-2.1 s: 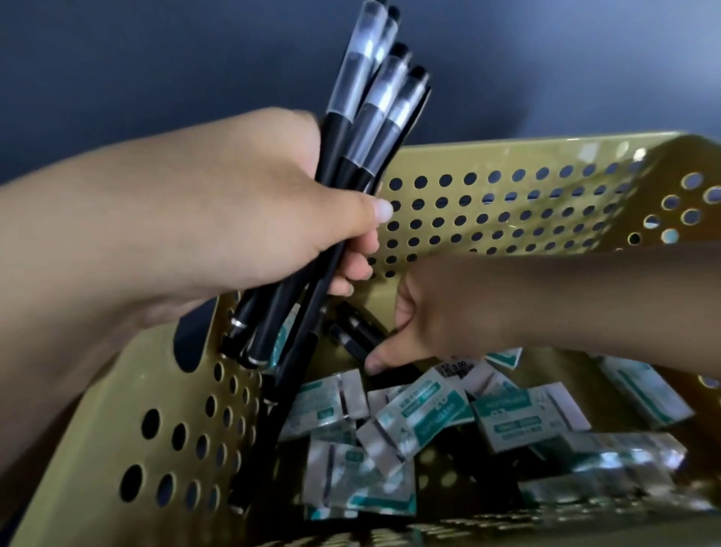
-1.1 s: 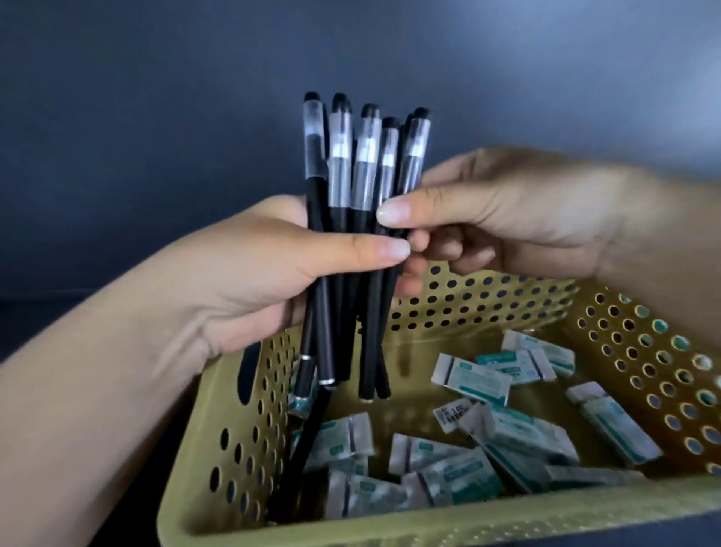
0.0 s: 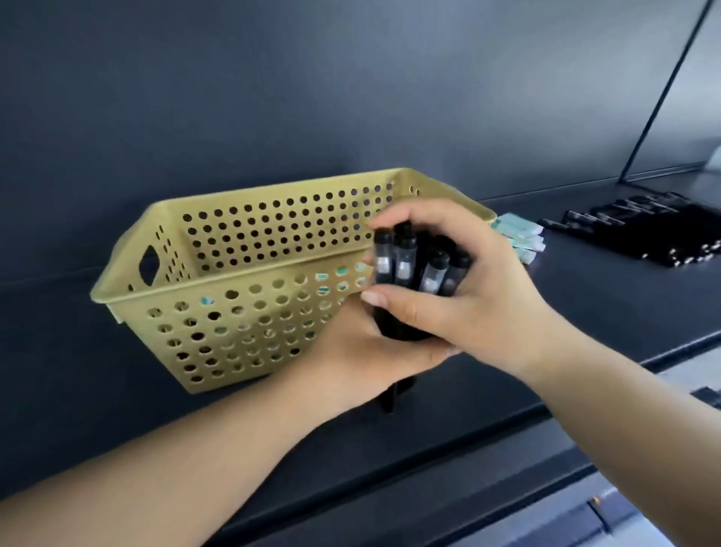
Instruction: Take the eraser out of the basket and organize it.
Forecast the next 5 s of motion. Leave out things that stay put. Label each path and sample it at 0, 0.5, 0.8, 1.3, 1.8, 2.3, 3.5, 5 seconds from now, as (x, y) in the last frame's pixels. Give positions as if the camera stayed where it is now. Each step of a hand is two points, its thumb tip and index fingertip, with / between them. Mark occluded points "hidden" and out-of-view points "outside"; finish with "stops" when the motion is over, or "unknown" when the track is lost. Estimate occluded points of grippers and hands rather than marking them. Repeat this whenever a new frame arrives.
bunch of black pens: (415, 288) (530, 300) outside outside (681, 214) (686, 219) (686, 219) hidden
left hand: (459, 340)/(469, 294) (586, 350)/(559, 301) outside outside (612, 209)/(575, 205) (621, 208)/(591, 194) (652, 206)/(622, 190) (261, 218)/(226, 285)
right hand: (358, 295)/(360, 225) (488, 306)/(474, 287) outside outside (642, 222)/(651, 214) (643, 199)/(628, 168) (716, 204)/(676, 209) (321, 229)/(358, 251)

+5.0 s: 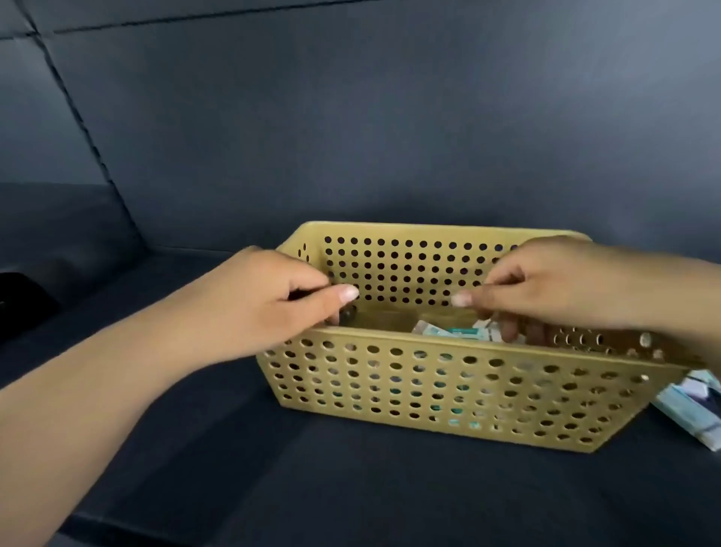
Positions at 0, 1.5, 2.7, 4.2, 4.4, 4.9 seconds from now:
white and teal eraser: hidden (368, 214) (321, 194) (317, 197) (333, 222) (360, 256)
white and teal eraser: hidden (399, 182) (338, 180) (330, 197) (347, 225) hidden
white and teal eraser: hidden (451, 294) (451, 294) (510, 350) (499, 348) (462, 368)
left hand: (371, 288)/(329, 330) (365, 223)/(387, 223) (334, 167)/(356, 173) (364, 216)/(341, 202) (372, 231)/(364, 227) (394, 269)/(380, 266)
right hand: (437, 301)/(476, 331) (395, 190)/(385, 176) (332, 185)/(328, 170) (470, 336)/(486, 328) (454, 330)/(473, 330) (424, 369)/(446, 367)

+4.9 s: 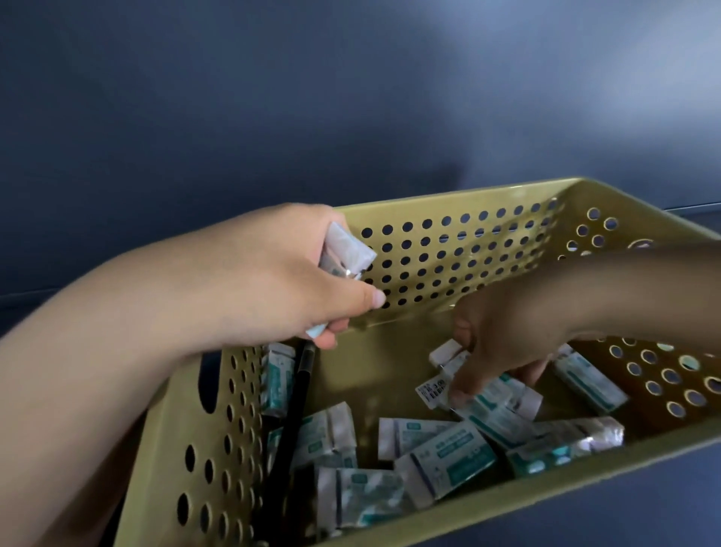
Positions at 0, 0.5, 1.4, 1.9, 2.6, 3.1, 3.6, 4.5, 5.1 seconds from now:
white and teal eraser: (336, 271) (334, 270) (254, 178) (293, 230) (266, 196) (208, 164) (206, 192) (282, 113) (221, 73)
white and teal eraser: hidden hidden (285, 178) (316, 234) (292, 197) (244, 163) (239, 200) (307, 135) (214, 102)
white and teal eraser: (467, 370) (472, 380) (313, 171) (339, 239) (313, 194) (287, 172) (286, 213) (340, 155) (228, 132)
white and teal eraser: (509, 395) (509, 395) (509, 395) (509, 395) (443, 320) (317, 127) (310, 197) (350, 218) (170, 130)
left hand: (401, 283)/(372, 281) (401, 283)/(368, 284) (332, 153)/(361, 156) (423, 264)/(400, 240) (349, 189)/(370, 207) (335, 145)/(381, 136) (341, 245)/(399, 195) (351, 272)/(394, 176) (219, 36)/(291, 76)
right hand: (447, 401)/(457, 380) (445, 424)/(453, 395) (336, 186)/(283, 168) (419, 412)/(414, 381) (414, 317)/(414, 309) (340, 123)/(298, 139) (277, 189)/(210, 189) (334, 95)/(297, 93) (230, 108)/(245, 80)

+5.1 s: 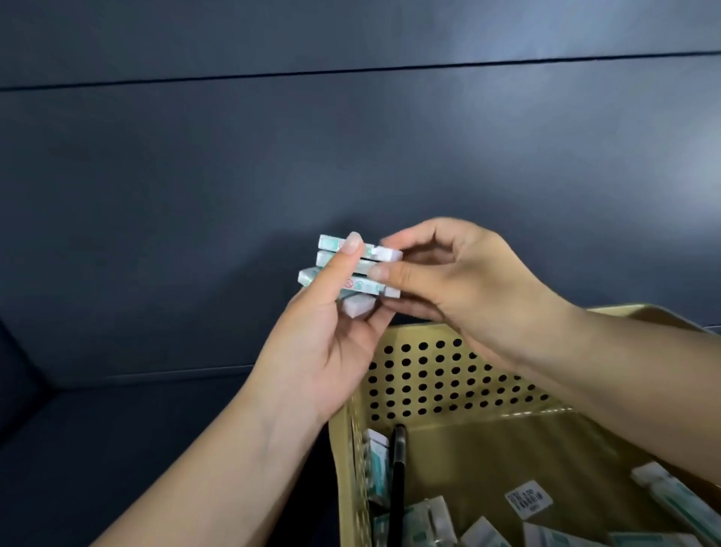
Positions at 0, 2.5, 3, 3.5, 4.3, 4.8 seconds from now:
white and teal eraser: (358, 248) hidden hidden (435, 317) (407, 303) (412, 307)
white and teal eraser: (351, 265) hidden hidden (418, 322) (391, 308) (396, 311)
white and teal eraser: (360, 285) hidden hidden (398, 325) (375, 313) (380, 317)
white and teal eraser: (336, 293) hidden hidden (410, 323) (368, 309) (377, 315)
white and teal eraser: (484, 535) (512, 541) (497, 538) (490, 326) (433, 318) (437, 321)
white and teal eraser: (422, 523) (422, 523) (422, 523) (422, 523) (422, 523) (408, 529)
right hand: (364, 271)/(372, 251) outside/(477, 527) outside/(465, 533) (493, 314)/(478, 299) (467, 401)/(444, 304) (408, 537)/(381, 496)

